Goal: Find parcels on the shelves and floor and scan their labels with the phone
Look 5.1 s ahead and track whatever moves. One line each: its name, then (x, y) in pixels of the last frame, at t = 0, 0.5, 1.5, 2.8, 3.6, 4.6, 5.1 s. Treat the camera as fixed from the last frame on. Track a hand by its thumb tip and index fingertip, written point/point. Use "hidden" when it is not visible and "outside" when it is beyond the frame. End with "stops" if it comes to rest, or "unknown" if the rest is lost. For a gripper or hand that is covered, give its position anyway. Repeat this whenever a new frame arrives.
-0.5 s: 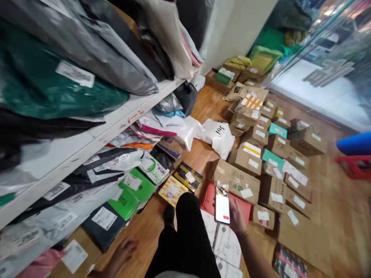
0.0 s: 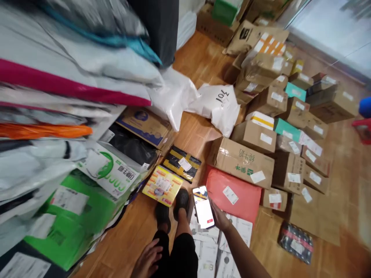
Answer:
smartphone: hidden (188, 177) (189, 172) (193, 193) (160, 202) stops
left hand: (157, 246)/(157, 240) (198, 222)/(198, 221) (195, 214)/(196, 212) (169, 209)/(167, 213) (158, 254)/(157, 260) stops

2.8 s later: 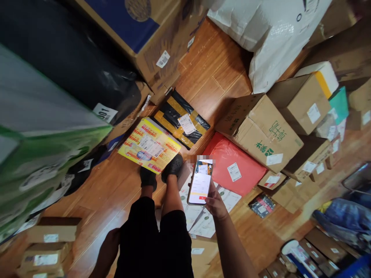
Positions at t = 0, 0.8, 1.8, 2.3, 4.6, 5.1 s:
smartphone: (201, 181) (138, 187) (138, 182) (134, 185) hidden hidden
left hand: (154, 184)/(152, 187) (133, 236)/(132, 239) (135, 236)/(136, 240) (135, 235)/(136, 238) unknown
right hand: (204, 199)/(203, 172) (145, 182)/(140, 178) (142, 183)/(140, 172) (138, 207)/(136, 177) unknown

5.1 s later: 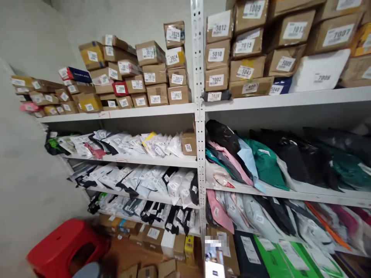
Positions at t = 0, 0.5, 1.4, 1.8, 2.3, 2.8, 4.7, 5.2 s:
smartphone: hidden (167, 220) (149, 197) (130, 197) (120, 199) (122, 199) hidden hidden

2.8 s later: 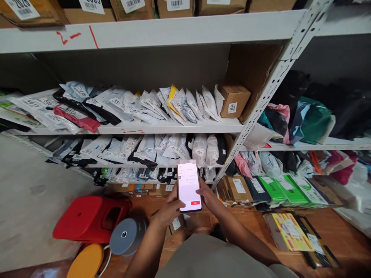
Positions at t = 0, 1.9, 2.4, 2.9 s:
small white mailer bag: (210, 104) (218, 98) (218, 98) (219, 90)
left hand: (184, 207)/(181, 177) (230, 112)/(216, 105) (211, 101)/(210, 100) (227, 108)/(223, 99)

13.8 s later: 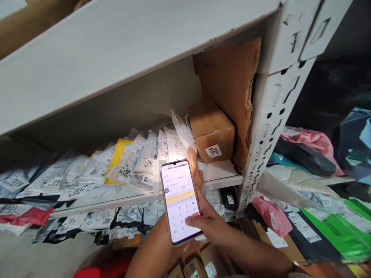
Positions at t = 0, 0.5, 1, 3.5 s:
smartphone: (182, 202) (178, 210) (181, 220) (199, 240)
small white mailer bag: hidden hidden (181, 134) (177, 141)
right hand: (185, 226)/(182, 194) (181, 234)/(180, 196) (173, 238)/(179, 204) outside/(194, 212)

